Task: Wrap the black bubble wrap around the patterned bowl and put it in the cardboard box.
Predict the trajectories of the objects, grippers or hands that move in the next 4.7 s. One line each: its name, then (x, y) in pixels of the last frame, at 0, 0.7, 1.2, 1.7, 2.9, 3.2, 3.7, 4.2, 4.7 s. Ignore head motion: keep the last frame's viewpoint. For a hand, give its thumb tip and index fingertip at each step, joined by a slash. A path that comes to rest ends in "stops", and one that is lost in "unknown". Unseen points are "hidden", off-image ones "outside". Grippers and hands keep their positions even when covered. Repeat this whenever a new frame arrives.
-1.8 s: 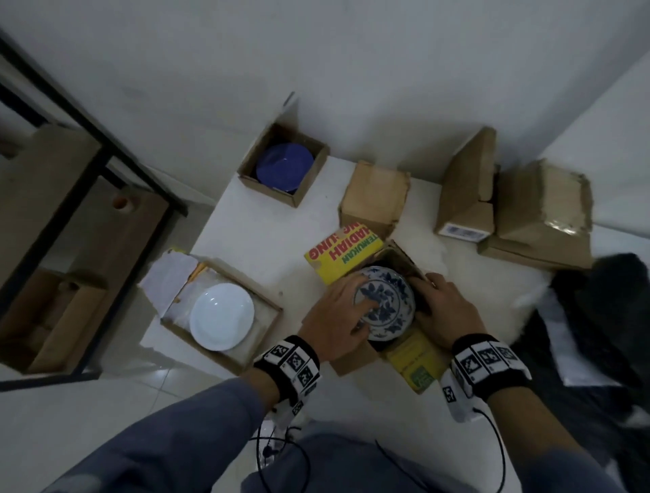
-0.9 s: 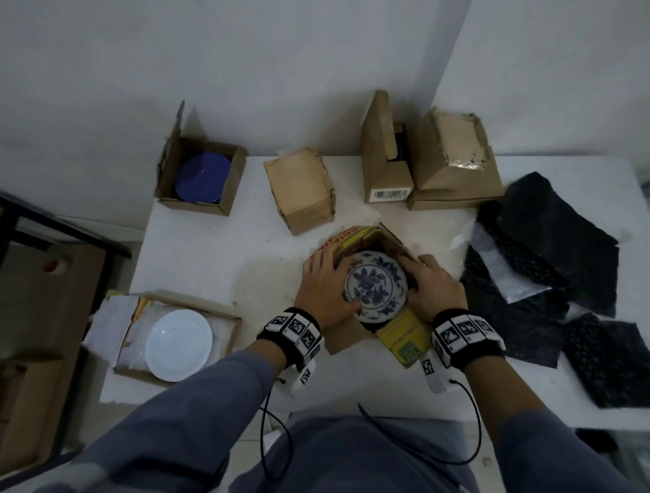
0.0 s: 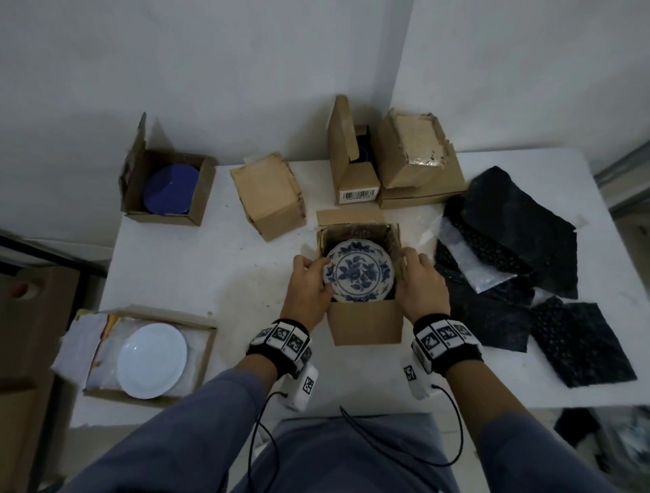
cardboard box with yellow printed flaps: (360, 280) (368, 253) (402, 250) (400, 258) stops
blue and white patterned bowl: (359, 271) (364, 261) (389, 260) (398, 264) (398, 264) (398, 264) (398, 264) (398, 264) hidden
black bubble wrap sheet: (518, 229) (518, 229) (514, 224) (504, 230) (543, 230) (546, 199) (507, 167) (461, 188) (383, 249)
left hand: (327, 283)/(328, 260) (377, 293)/(390, 287) (410, 296)/(433, 287) (505, 271)/(513, 265) (542, 214)/(543, 174) (538, 177)/(535, 182) (508, 165)/(493, 164) (457, 205)/(444, 189) (371, 267)/(344, 240)
right hand: (403, 279)/(403, 257) (458, 274)/(459, 274) (517, 270)/(522, 250) (520, 266)/(519, 263) (562, 219)/(569, 212) (603, 178)/(604, 171) (587, 155)/(576, 162) (527, 187)/(531, 167) (429, 236)/(425, 190)

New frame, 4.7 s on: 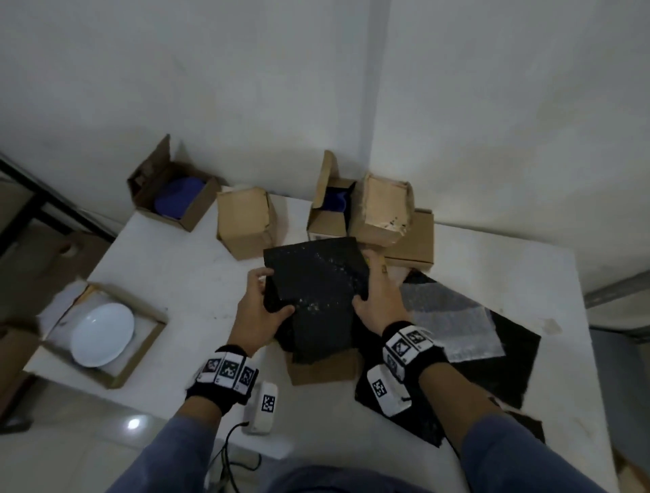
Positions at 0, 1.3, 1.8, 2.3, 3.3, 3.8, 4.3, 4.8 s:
cardboard box with yellow printed flaps: (321, 351) (321, 351) (321, 351) (321, 311) (318, 305) (317, 309) stops
left hand: (294, 307)/(275, 276) (320, 326)/(317, 281) (322, 327)/(333, 278) (330, 326)/(340, 288) (345, 319)/(344, 284) (328, 327)/(339, 282) (309, 320)/(321, 282) (303, 327)/(324, 282)
right hand: (355, 295)/(360, 251) (333, 304)/(334, 284) (345, 316)/(345, 300) (356, 303)/(362, 283) (354, 304)/(360, 289) (358, 312)/(353, 276) (355, 307)/(357, 289) (357, 295)/(357, 293)

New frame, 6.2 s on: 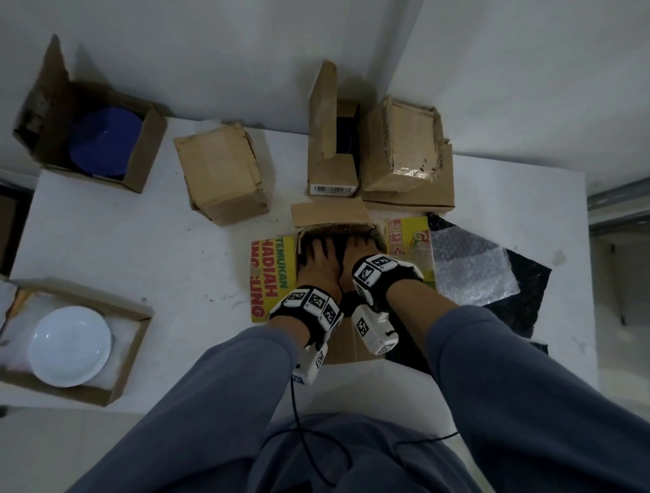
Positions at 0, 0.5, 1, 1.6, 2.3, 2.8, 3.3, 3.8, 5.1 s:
cardboard box with yellow printed flaps: (339, 272) (335, 284) (354, 295) (361, 302) (360, 298) (359, 297) (356, 300) (356, 293) (359, 293)
black bubble wrap sheet: (339, 260) (338, 281) (353, 290) (364, 299) (360, 293) (360, 292) (356, 301) (353, 288) (349, 285)
left hand: (330, 290)/(325, 237) (328, 270)/(339, 241) (334, 328)/(335, 328) (355, 319)/(360, 260) (351, 305)/(350, 258) (352, 302)/(339, 255) (362, 309)/(367, 277) (369, 311)/(362, 261) (373, 289)/(360, 255)
right hand: (340, 281)/(351, 234) (360, 272)/(359, 265) (375, 335)/(380, 333) (384, 316)/(383, 278) (374, 307)/(376, 277) (372, 302)/(377, 263) (385, 320)/(395, 310) (375, 334)/(393, 323) (389, 330)/(400, 330)

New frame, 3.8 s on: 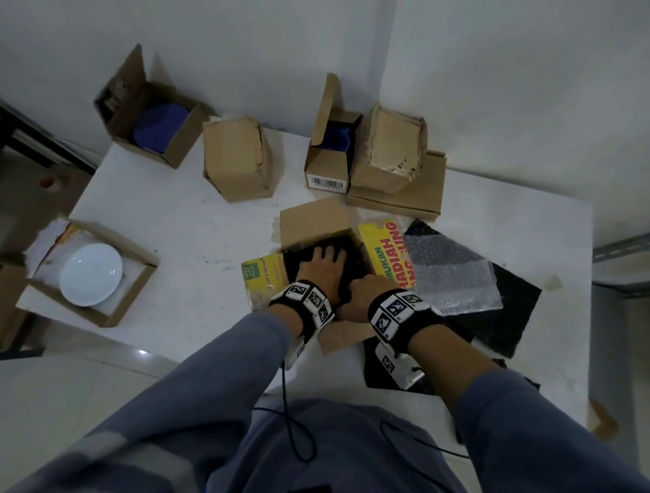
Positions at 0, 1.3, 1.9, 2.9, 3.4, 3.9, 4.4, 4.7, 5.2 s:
left hand: (338, 293)/(339, 247) (346, 274)/(342, 244) (343, 267)/(343, 248) (329, 273)/(310, 252) (326, 273)/(299, 258) (319, 279)/(326, 279) (326, 294)/(327, 260) (325, 283)/(330, 267) (273, 285)/(247, 270)
right hand: (333, 308)/(355, 305) (348, 308)/(362, 315) (340, 310)/(352, 313) (340, 309)/(350, 313) (340, 310)/(348, 312) (348, 311)/(357, 312) (348, 281)/(350, 261) (341, 268)/(349, 261) (391, 254)/(407, 243)

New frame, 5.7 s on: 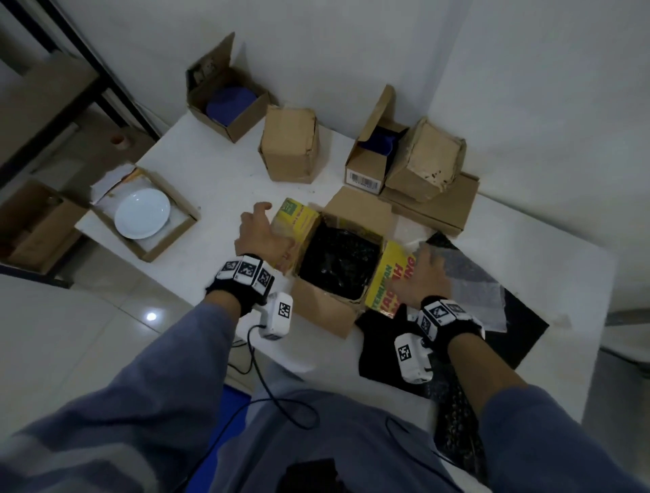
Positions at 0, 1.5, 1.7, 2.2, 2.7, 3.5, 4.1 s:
cardboard box with yellow printed flaps: (339, 261) (332, 258) (331, 253) (335, 260) (334, 257) (332, 256) (325, 256)
left hand: (294, 239)/(271, 209) (313, 271)/(263, 225) (313, 273)/(280, 231) (302, 245)/(298, 235) (313, 244)/(311, 237) (316, 260)/(312, 251) (303, 233)/(305, 238)
right hand: (386, 280)/(420, 244) (386, 280)/(391, 257) (383, 265)/(381, 270) (364, 267)/(375, 265) (357, 273)/(364, 263) (345, 264)/(346, 250) (330, 234)/(335, 228)

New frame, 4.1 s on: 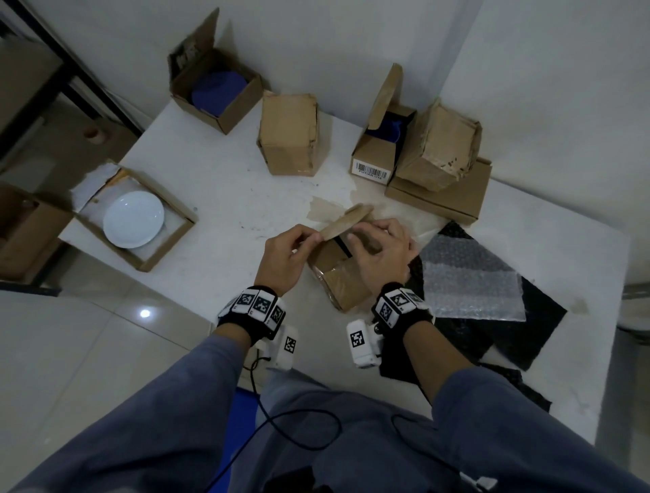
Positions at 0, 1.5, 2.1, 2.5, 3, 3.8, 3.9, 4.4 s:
cardboard box with yellow printed flaps: (343, 259) (352, 258) (354, 258) (350, 252) (350, 250) (405, 216) (406, 217) (413, 219)
worn taped cardboard box: (440, 145) (440, 145) (440, 145) (440, 145) (440, 145) (441, 144) (441, 145) (454, 149)
left hand: (317, 235)/(319, 240) (331, 256)/(331, 247) (344, 276)/(333, 254) (365, 285)/(354, 245) (334, 292)/(358, 257) (366, 244)/(407, 218) (372, 249)/(406, 218) (386, 255)/(409, 221)
right hand: (347, 235)/(352, 228) (361, 256)/(364, 257) (364, 262)/(369, 265) (372, 267)/(377, 264) (367, 269)/(378, 230) (454, 151)/(480, 164) (455, 154)/(460, 169) (483, 168)/(478, 179)

